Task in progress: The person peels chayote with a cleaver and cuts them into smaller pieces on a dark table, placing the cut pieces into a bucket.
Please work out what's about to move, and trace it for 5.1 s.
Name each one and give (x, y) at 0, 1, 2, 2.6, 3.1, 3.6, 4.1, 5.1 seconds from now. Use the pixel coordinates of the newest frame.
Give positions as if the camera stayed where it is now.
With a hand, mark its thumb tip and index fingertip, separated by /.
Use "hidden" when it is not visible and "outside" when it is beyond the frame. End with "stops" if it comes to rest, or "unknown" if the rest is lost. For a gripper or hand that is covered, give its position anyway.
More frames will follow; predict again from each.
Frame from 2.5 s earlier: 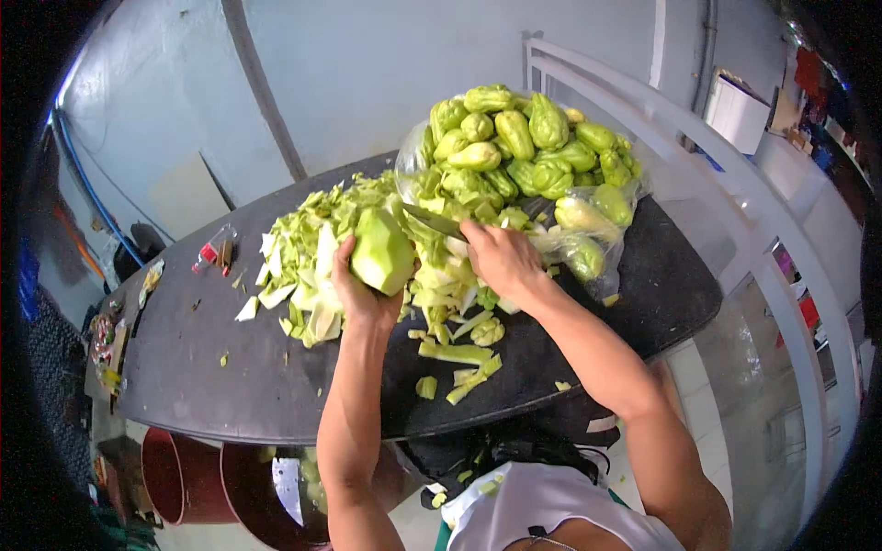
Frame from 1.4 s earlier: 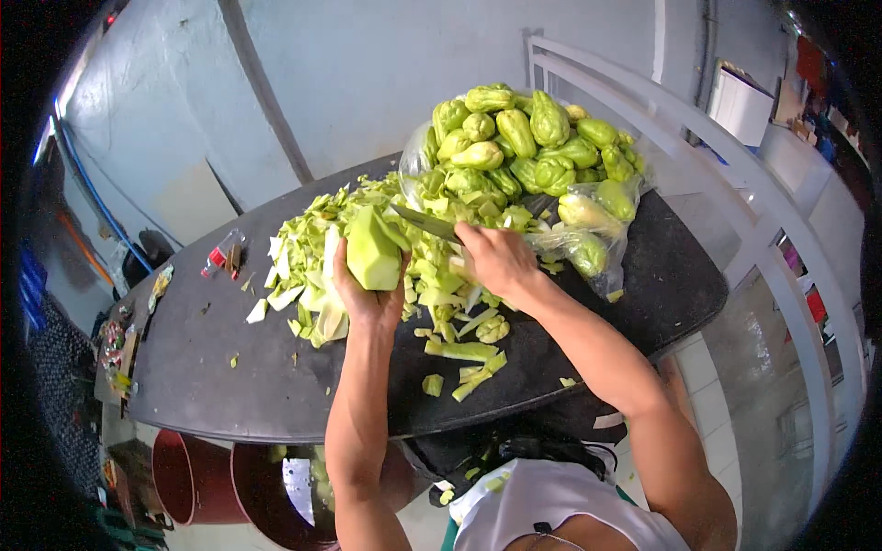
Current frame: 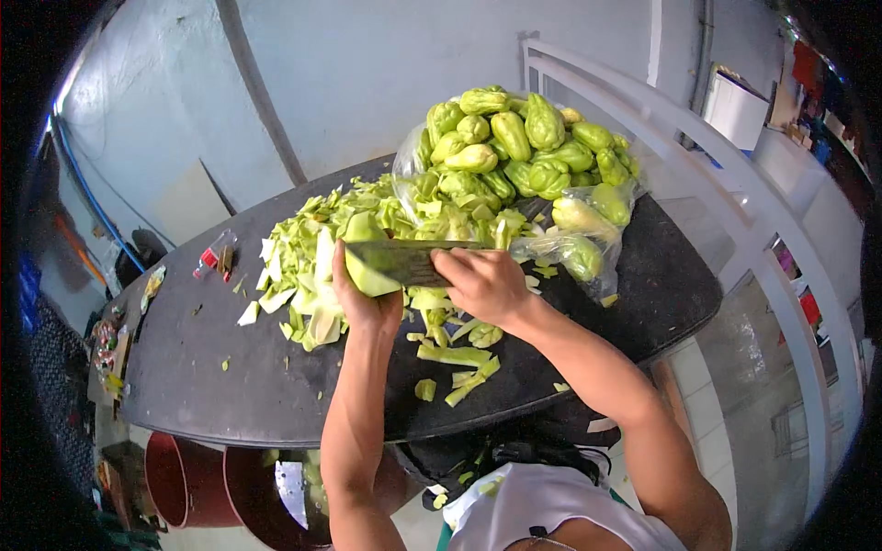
cleaver with wooden handle: (411, 262) (391, 291) (418, 232) (397, 293) (425, 246) (410, 263) (419, 231) (417, 246)
right hand: (450, 270)/(445, 262) (432, 292)/(422, 280) (458, 258)/(455, 247) (440, 291)/(423, 276) (456, 256)/(452, 250) (456, 272)/(446, 260) (457, 257)/(458, 241) (456, 260)/(450, 254)

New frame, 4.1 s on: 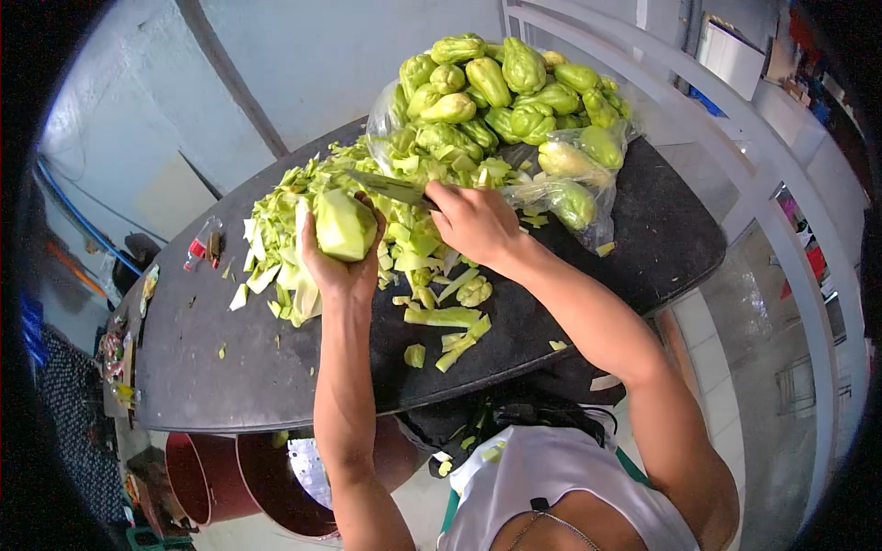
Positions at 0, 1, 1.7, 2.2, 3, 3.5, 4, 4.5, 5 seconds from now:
cleaver with wooden handle: (393, 189) (393, 204) (401, 182) (363, 256) (395, 195) (381, 233) (394, 178) (367, 244) (378, 225)
peeled chayote: (345, 226) (343, 225) (353, 220) (347, 219) (355, 222) (343, 215) (354, 217) (340, 210) (346, 204)
right hand: (437, 211)/(436, 194) (435, 215)/(428, 210) (444, 204)/(435, 195) (406, 251)/(393, 238) (442, 209)/(437, 200) (425, 218)/(414, 212) (441, 209)/(429, 195) (417, 238)/(399, 225) (430, 222)/(413, 204)

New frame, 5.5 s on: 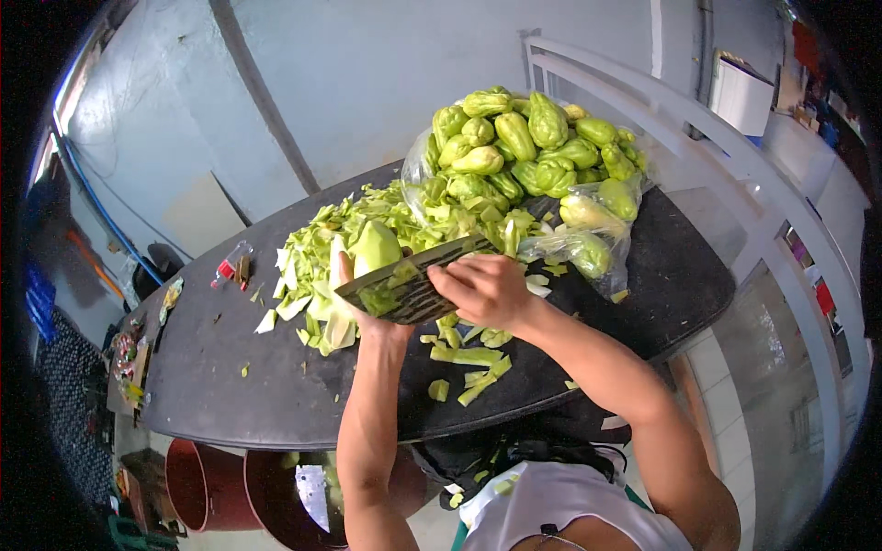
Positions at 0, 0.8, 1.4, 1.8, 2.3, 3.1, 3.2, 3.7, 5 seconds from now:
cleaver with wooden handle: (408, 285) (422, 265) (429, 228) (426, 231) (397, 225) (412, 272) (408, 273) (422, 269) (453, 245)
peeled chayote: (376, 253) (384, 261) (387, 260) (382, 258) (379, 228) (384, 256) (389, 257) (397, 261) (424, 250)
left hand: (343, 255)/(379, 230) (350, 249)/(388, 229) (358, 240)/(400, 221) (350, 239)/(380, 229) (345, 219)/(364, 202) (345, 227)/(361, 223) (351, 227)/(365, 224) (354, 227)/(369, 224) (377, 221)/(428, 216)
right hand: (452, 285)/(437, 267) (459, 271)/(447, 260) (470, 249)/(466, 236) (454, 254)/(464, 249) (416, 254)/(440, 262) (432, 286)/(443, 287) (430, 284)/(441, 284) (425, 288)/(451, 287) (430, 284)/(435, 245)

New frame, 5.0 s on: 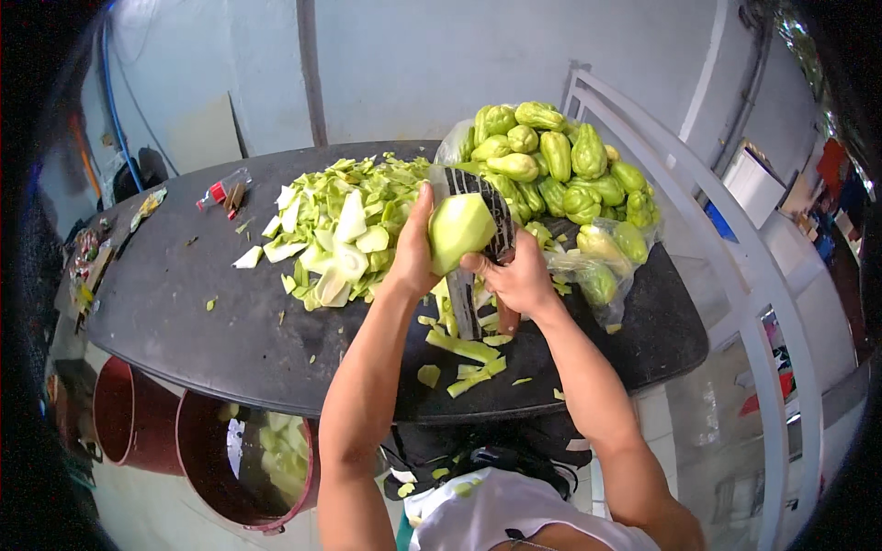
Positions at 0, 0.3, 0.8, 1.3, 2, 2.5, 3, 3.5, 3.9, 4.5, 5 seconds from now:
cleaver with wooden handle: (491, 234) (488, 240) (483, 243) (477, 250) (472, 270) (510, 228) (477, 238) (480, 238) (483, 238) (480, 237) (487, 230)
peeled chayote: (459, 230) (461, 228) (457, 230) (454, 233) (434, 239) (436, 223) (417, 211) (420, 213) (423, 215) (424, 214) (441, 218)
peeled chayote half: hidden hidden hidden hidden (482, 217) (481, 248) stops
left hand: (423, 186)/(468, 199) (433, 195)/(463, 201) (434, 199)/(466, 207) (431, 194)/(467, 207) (422, 211)/(435, 213) (432, 217)/(433, 213) (393, 190)/(420, 183) (398, 184)/(423, 182) (402, 182)/(426, 182) (401, 183)/(427, 184) (419, 188)/(449, 188)
right hand: (458, 265)/(470, 229) (454, 255)/(473, 228) (452, 258)/(472, 231) (455, 257)/(471, 225) (474, 237)/(489, 226) (502, 234)/(519, 218) (492, 235)/(495, 245) stops

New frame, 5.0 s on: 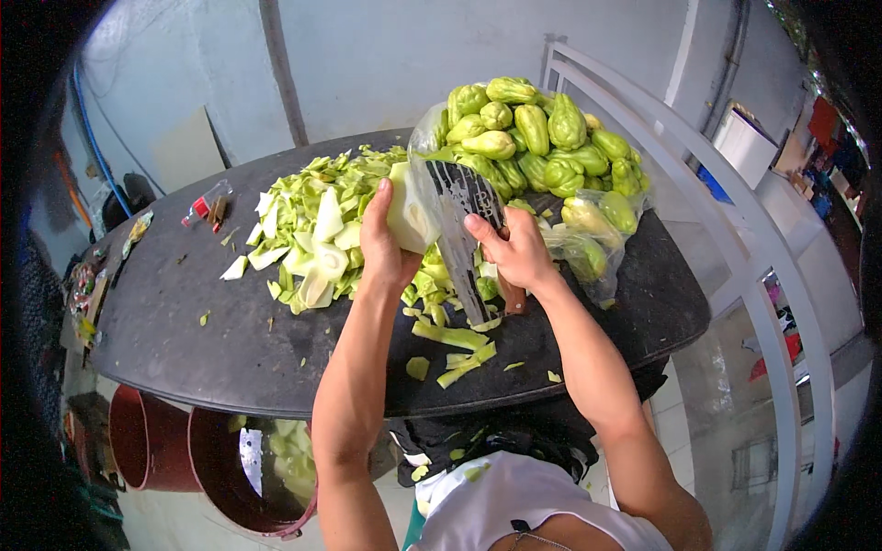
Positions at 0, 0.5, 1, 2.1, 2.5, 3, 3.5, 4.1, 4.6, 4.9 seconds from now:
cleaver with wooden handle: (460, 215) (464, 206) (491, 180) (392, 214) (450, 180) (400, 222) (443, 210) (452, 221) (463, 209) (463, 209)
peeled chayote: (411, 208) (427, 216) (388, 202) (372, 206) (389, 210) (363, 210) (365, 208) (388, 216) (411, 223) (412, 223)
left hand: (383, 180)/(416, 176) (402, 186)/(434, 181) (346, 188)/(378, 169) (330, 198)/(367, 177) (350, 182)/(389, 174) (396, 206)/(394, 195) (329, 177)/(372, 174) (355, 175)/(394, 177) (380, 181)/(416, 182) (381, 180)/(419, 180)
right hand: (466, 222)/(475, 233) (472, 212)/(481, 232) (493, 197)/(493, 211) (420, 252)/(428, 245) (465, 196)/(482, 200) (457, 220)/(463, 222) (463, 215)/(477, 217) (463, 225)/(480, 238) (469, 221)/(480, 231) (470, 217)/(483, 240)

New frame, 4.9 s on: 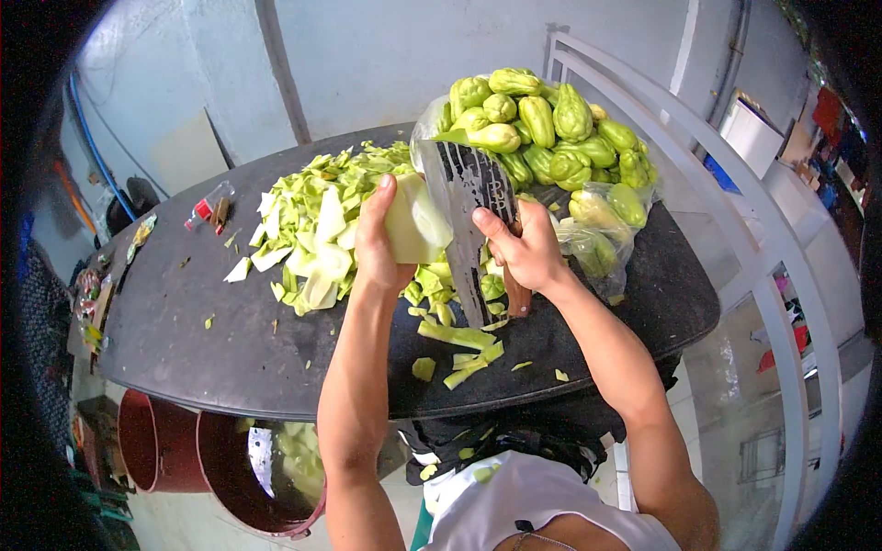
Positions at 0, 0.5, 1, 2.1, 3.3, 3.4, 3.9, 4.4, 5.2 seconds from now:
cleaver with wooden handle: (469, 205) (468, 208) (477, 198) (479, 190) (486, 172) (505, 164) (540, 147) (556, 147) (560, 149)
peeled chayote: (416, 220) (417, 225) (420, 218) (444, 230) (454, 240) (454, 242) (301, 313) hidden hidden
left hand: (382, 178)/(422, 176) (384, 174)/(423, 178) (372, 179)/(414, 175) (419, 184)/(450, 187) (439, 196)/(448, 210) (439, 195)/(461, 215) (291, 310)/(286, 275) (298, 473)/(294, 461) (483, 270)/(520, 219)
right hand: (476, 214)/(490, 237) (476, 217)/(491, 237) (485, 207)/(494, 225) (485, 204)/(496, 224) (483, 208)/(504, 181) (494, 192)/(514, 171) (546, 161)/(561, 155) (533, 181)/(567, 150) (539, 183)/(574, 156)

